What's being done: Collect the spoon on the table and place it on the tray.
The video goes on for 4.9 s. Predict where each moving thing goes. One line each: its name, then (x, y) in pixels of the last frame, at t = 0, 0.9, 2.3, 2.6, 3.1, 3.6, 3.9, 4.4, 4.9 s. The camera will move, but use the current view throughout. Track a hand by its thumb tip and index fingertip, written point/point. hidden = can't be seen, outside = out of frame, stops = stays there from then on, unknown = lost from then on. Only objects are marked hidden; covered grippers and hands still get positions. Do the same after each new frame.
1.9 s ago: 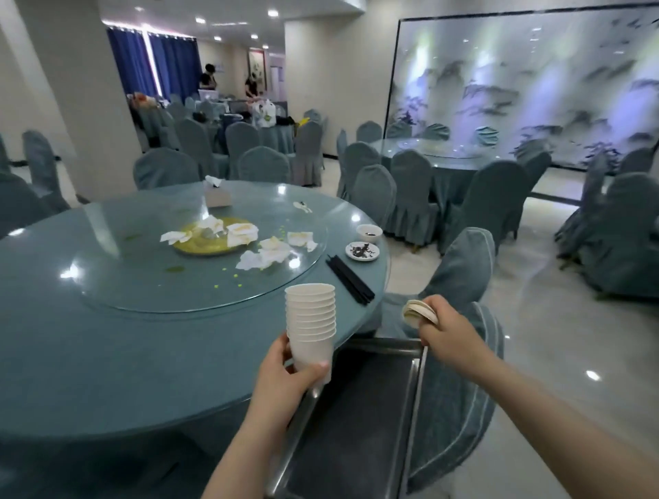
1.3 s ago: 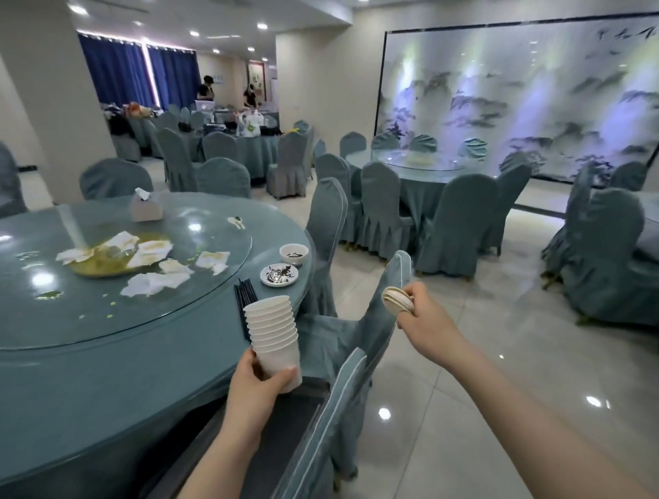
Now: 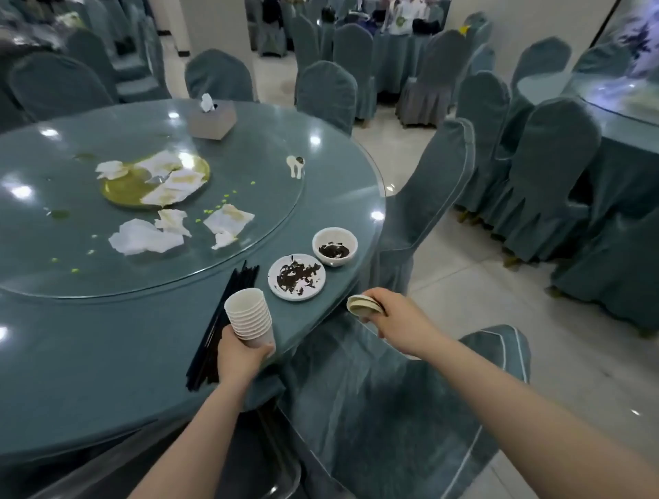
stack of white paper cups: (250, 319) (256, 302) stops
stack of white soup spoons: (364, 306) (400, 290) (494, 162) (477, 141) (396, 146) (347, 147) (334, 152) stops
left hand: (274, 346)/(248, 329) (298, 355)/(267, 329) (475, 183)/(472, 173) (453, 161)/(455, 156) (384, 171)/(378, 165) (308, 166)/(300, 165) (302, 175)/(301, 173) (292, 173)/(289, 173) (291, 171)/(289, 168)
right hand: (366, 312)/(357, 303) (401, 293)/(393, 287) (477, 179)/(468, 176) (455, 164)/(446, 163) (390, 162)/(387, 165) (351, 156)/(346, 157) (340, 160)/(336, 162) stops

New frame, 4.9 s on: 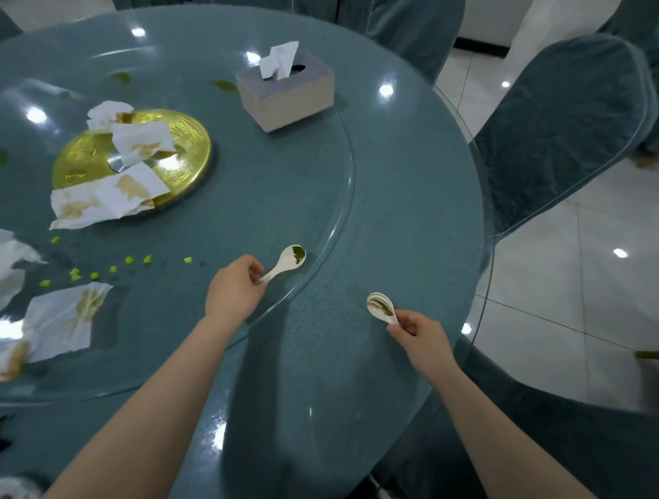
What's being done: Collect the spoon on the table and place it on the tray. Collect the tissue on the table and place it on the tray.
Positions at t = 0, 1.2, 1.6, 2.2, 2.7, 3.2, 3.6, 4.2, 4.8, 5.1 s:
stack of white soup spoons: (383, 309) (241, 385) (247, 380) (189, 451) (198, 453) stops
white spoon with green residue: (288, 260) (188, 443) (196, 446) hidden hidden hidden hidden hidden hidden hidden
left hand: (261, 281)/(261, 275) (185, 491)/outside (207, 481)/(193, 472) outside/(145, 478) (108, 488)/(48, 459) unknown
right hand: (388, 325)/(384, 316) (254, 390)/(250, 390) (260, 393)/(258, 388) (195, 461)/(199, 462) (160, 424)/(169, 417) unknown

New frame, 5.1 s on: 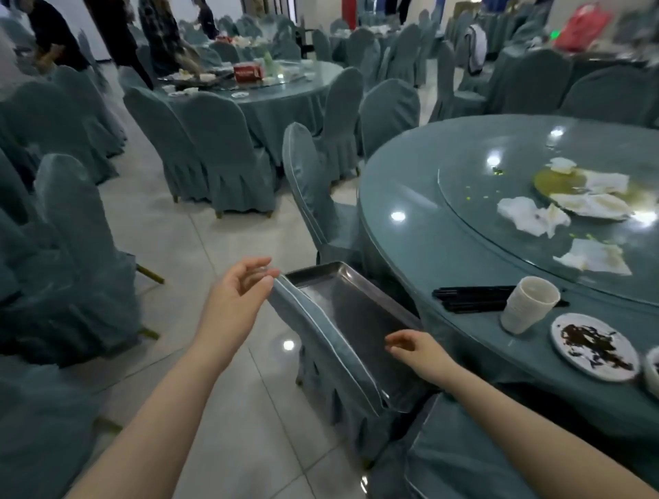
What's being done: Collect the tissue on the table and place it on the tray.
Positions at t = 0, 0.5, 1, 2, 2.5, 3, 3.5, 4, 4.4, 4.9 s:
stainless steel tray: (355, 324) (354, 326) (356, 325) (348, 293) (308, 260) (290, 199) (343, 183) (378, 181) (376, 178) (368, 184)
left hand: (268, 278)/(274, 260) (329, 296)/(321, 275) (325, 302)/(324, 290) (321, 277)/(320, 257) (294, 227)/(268, 223) (242, 151)/(249, 162) (299, 155)/(299, 158) (338, 164)/(334, 159) (340, 163)/(342, 157) (316, 183)/(320, 186)
right hand: (389, 352)/(383, 343) (396, 413)/(391, 390) (403, 409)/(392, 402) (356, 276)/(355, 274) (330, 212)/(329, 206) (263, 132)/(253, 121) (305, 139)/(304, 130) (349, 170)/(349, 161) (357, 194)/(355, 180) (344, 212)/(344, 207)

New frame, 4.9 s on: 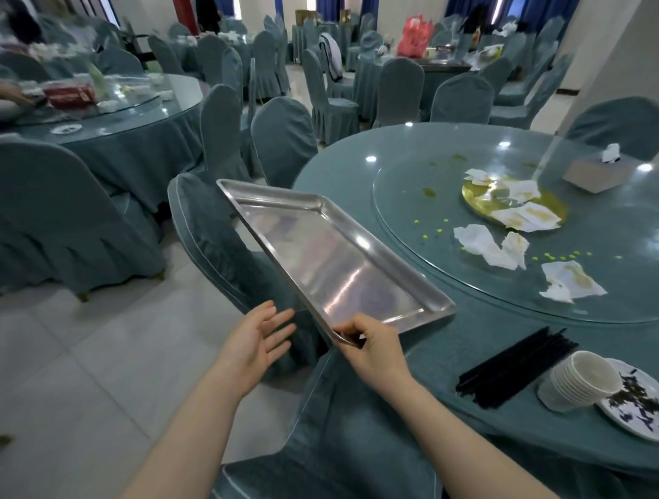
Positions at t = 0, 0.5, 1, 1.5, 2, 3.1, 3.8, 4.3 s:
stack of white paper cups: (578, 382) (578, 382) (578, 382) (578, 382) (578, 382) (499, 285) (440, 280) (440, 280)
stainless steel tray: (332, 263) (356, 276) (362, 280) (343, 276) stops
left hand: (276, 307)/(276, 299) (235, 350)/(248, 338) (222, 384)/(237, 369) (319, 407)/(336, 388) (417, 406)/(432, 390) (396, 339)/(373, 293) (391, 346)/(371, 302) (390, 347)/(371, 302)
right hand: (334, 340)/(333, 333) (340, 376)/(341, 375) (337, 385)/(341, 373) (440, 427)/(437, 403) (565, 459)/(569, 437) (482, 294)/(511, 277) (496, 320)/(489, 300) (535, 374)/(507, 343)

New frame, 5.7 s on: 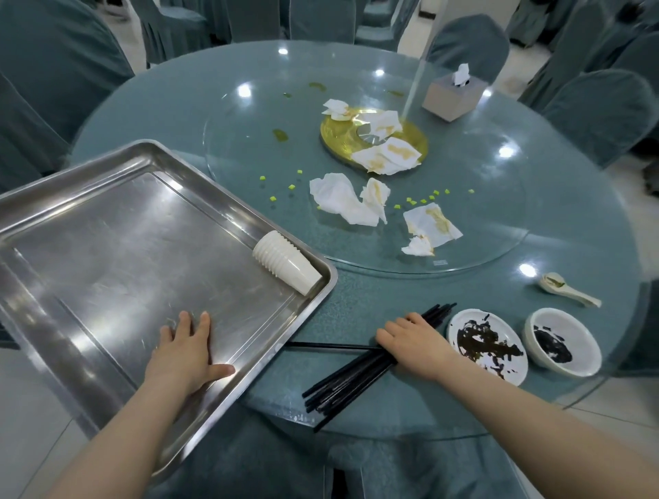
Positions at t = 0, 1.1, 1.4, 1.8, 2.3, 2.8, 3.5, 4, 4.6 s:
bundle of black chopsticks: (373, 365) (207, 242) (210, 245) (210, 257) (223, 258) stops
small white plate with dark sauce: (488, 348) (488, 348) (488, 348) (488, 348) (488, 348) (488, 348) (475, 350) (318, 309) (150, 340)
small white bowl with dark sauce: (562, 343) (562, 343) (562, 343) (562, 343) (562, 343) (562, 343) (548, 340) (420, 308) (230, 323)
left hand: (235, 364)/(204, 307) (220, 372)/(194, 307) (220, 371)/(191, 309) (220, 373)/(191, 309) (217, 373)/(194, 317) (393, 382)/(382, 340) (458, 367)/(457, 366) (293, 336)/(285, 319) (121, 360)/(118, 352)
right hand: (408, 374)/(397, 357) (252, 270)/(249, 256) (247, 277)/(244, 251) (235, 292)/(228, 262) (305, 326)/(304, 302) (494, 418)/(496, 411) (566, 369)/(548, 358) (445, 328)/(438, 330) (241, 327)/(240, 339)

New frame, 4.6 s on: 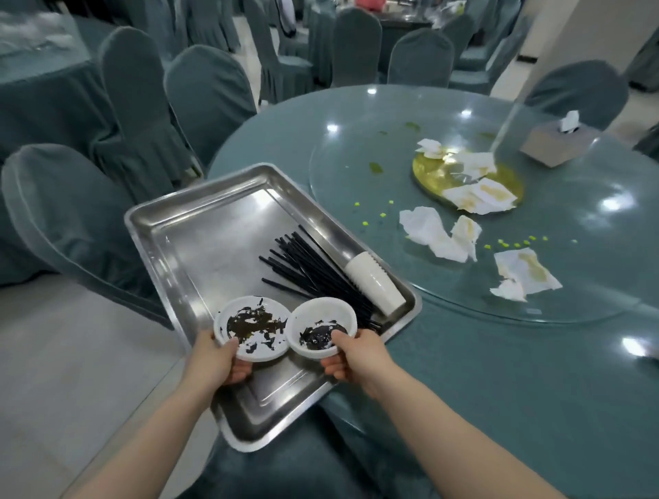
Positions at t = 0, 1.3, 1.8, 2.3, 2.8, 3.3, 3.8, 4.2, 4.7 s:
stack of white soup spoons: outside outside outside (646, 358) (572, 356) (311, 451) (216, 366) (201, 276) (200, 244)
small white plate with dark sauce: (253, 328) (264, 286) stops
small white bowl with dark sauce: (321, 327) (322, 300) stops
left hand: (234, 339)/(231, 332) (412, 311)/(429, 310) (597, 380)/(607, 374) (600, 378)/(607, 371) (537, 374)/(549, 362) outside outside outside/(13, 218) (81, 173)/(93, 168)
right hand: (333, 333)/(330, 344) (528, 384)/(525, 371) outside outside/(651, 353) (614, 385)/(575, 352) outside/(308, 452) (241, 403)/(204, 370) (210, 302)/(194, 276) (196, 264)/(187, 242)

